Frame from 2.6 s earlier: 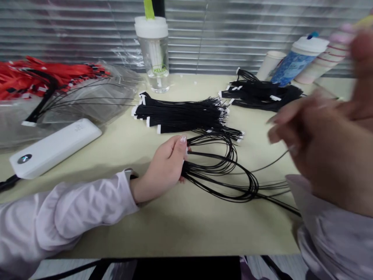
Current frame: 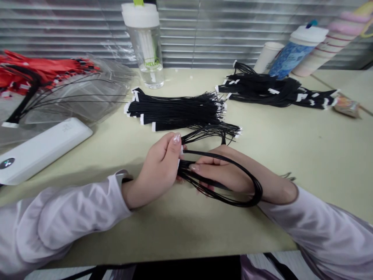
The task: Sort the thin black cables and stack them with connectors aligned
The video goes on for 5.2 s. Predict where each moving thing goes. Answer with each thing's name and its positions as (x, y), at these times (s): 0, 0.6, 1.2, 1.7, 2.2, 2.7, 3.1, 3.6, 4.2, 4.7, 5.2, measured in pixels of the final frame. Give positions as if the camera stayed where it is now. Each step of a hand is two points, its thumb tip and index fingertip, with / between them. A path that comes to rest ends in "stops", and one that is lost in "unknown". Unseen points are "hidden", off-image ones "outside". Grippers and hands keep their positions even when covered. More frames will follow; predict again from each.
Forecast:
black cable bundle with white connectors: (214, 167) (214, 170) (214, 167) (217, 172) (215, 177) (214, 178) (215, 185) (211, 162) (211, 167) (217, 168) (213, 177)
left hand: (180, 136)/(182, 150) (181, 137)/(182, 153) (183, 135)/(183, 151) (183, 137)/(184, 155) (183, 137)/(182, 154) (185, 137)/(183, 156) (190, 142)/(185, 161) (179, 130)/(179, 149) (182, 131)/(181, 151) (183, 136)/(183, 154) (184, 139)/(185, 154)
right hand: (194, 168)/(200, 191) (194, 171)/(201, 192) (197, 171)/(201, 178) (324, 95)/(288, 93) (214, 152)/(214, 158) (211, 157)/(211, 162) (203, 158)/(204, 163) (212, 172)/(231, 183) (199, 172)/(209, 177) (348, 80)/(338, 41) (210, 148)/(211, 157)

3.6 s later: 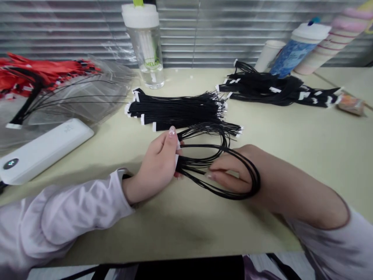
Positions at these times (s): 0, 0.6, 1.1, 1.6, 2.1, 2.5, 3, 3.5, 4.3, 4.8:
black cable bundle with white connectors: (211, 162) (212, 166) (217, 167) (213, 177) (211, 180) (210, 182) (213, 162) (213, 161) (214, 162) (216, 166)
left hand: (179, 129)/(179, 149) (182, 130)/(181, 150) (183, 135)/(183, 153) (185, 139)/(186, 154) (186, 141)/(187, 156) (189, 141)/(184, 159) (177, 129)/(179, 148) (179, 130)/(180, 149) (178, 131)/(180, 148) (182, 134)/(182, 152)
right hand: (213, 171)/(232, 183) (199, 171)/(209, 177) (352, 77)/(340, 37) (210, 147)/(211, 156) (208, 147)/(210, 158) (201, 153)/(203, 161) unknown

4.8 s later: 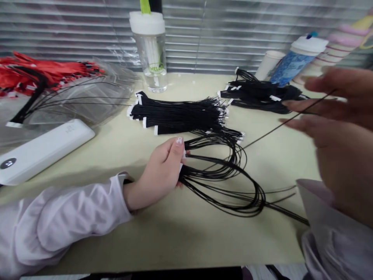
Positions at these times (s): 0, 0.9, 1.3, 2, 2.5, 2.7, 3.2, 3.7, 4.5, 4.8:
black cable bundle with white connectors: (218, 173) (215, 190) (214, 192) (216, 165) (216, 165) (214, 165) (220, 178) (214, 187) (213, 190) (210, 193)
left hand: (184, 140)/(183, 157) (191, 145)/(184, 165) (192, 145)/(185, 165) (178, 133)/(179, 153) (180, 133)/(183, 152) (181, 133)/(182, 153) (187, 140)/(185, 159) (189, 144)/(186, 162) stops

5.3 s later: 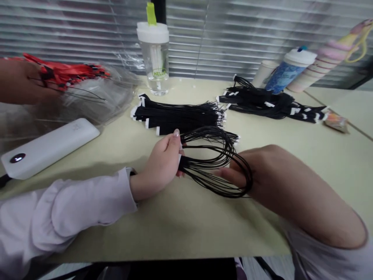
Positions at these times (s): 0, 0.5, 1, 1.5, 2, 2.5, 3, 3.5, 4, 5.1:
black cable bundle with white connectors: (213, 163) (213, 162) (215, 163) (215, 163) (214, 165) (214, 160) (217, 170) (214, 179) (212, 184) (214, 160)
left hand: (181, 132)/(182, 149) (179, 133)/(182, 150) (180, 135)/(180, 152) (179, 137)/(182, 152) (178, 137)/(181, 152) (179, 134)/(180, 150) (184, 138)/(184, 155) (186, 139)/(184, 158) (190, 141)/(185, 160) (178, 129)/(179, 150)
right hand: (217, 169)/(246, 178) (199, 168)/(202, 179) (198, 170)/(204, 188) (193, 172)/(201, 190) (191, 173)/(200, 191) (201, 170)/(203, 178) (282, 122)/(275, 94) (212, 159)/(207, 162) (207, 162)/(200, 163) (211, 176)/(222, 187)

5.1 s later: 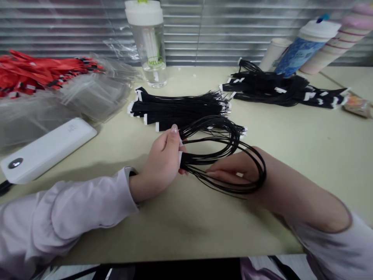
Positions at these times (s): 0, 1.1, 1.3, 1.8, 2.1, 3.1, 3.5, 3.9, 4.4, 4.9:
black cable bundle with white connectors: (219, 157) (222, 161) (224, 169) (217, 182) (218, 182) (218, 155) (211, 144) (212, 149) (217, 151) (222, 180)
left hand: (177, 125)/(180, 147) (184, 128)/(183, 149) (188, 133)/(186, 153) (191, 140)/(189, 158) (193, 141)/(190, 158) (177, 125)/(180, 145) (168, 120)/(175, 138) (170, 122)/(174, 140) (175, 122)/(179, 143) (187, 139)/(187, 158)

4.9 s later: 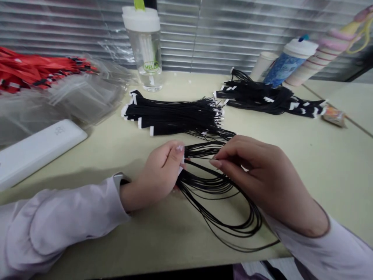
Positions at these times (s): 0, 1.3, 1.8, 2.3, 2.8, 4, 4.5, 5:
black cable bundle with white connectors: (216, 187) (210, 160) (212, 162) (211, 176) (211, 187) (312, 36) (287, 80) (287, 80)
left hand: (182, 144)/(181, 163) (175, 130)/(176, 150) (178, 131)/(177, 152) (180, 138)/(179, 158) (187, 146)/(182, 164) (191, 153)/(192, 145) (199, 152)/(200, 156) (145, 96)/(140, 98)
right hand: (218, 160)/(218, 163) (225, 191)/(236, 191) (326, 87)/(317, 49) (213, 156)/(215, 163) (203, 163)/(205, 168) outside (240, 70)/(239, 69) (201, 110)/(202, 106)

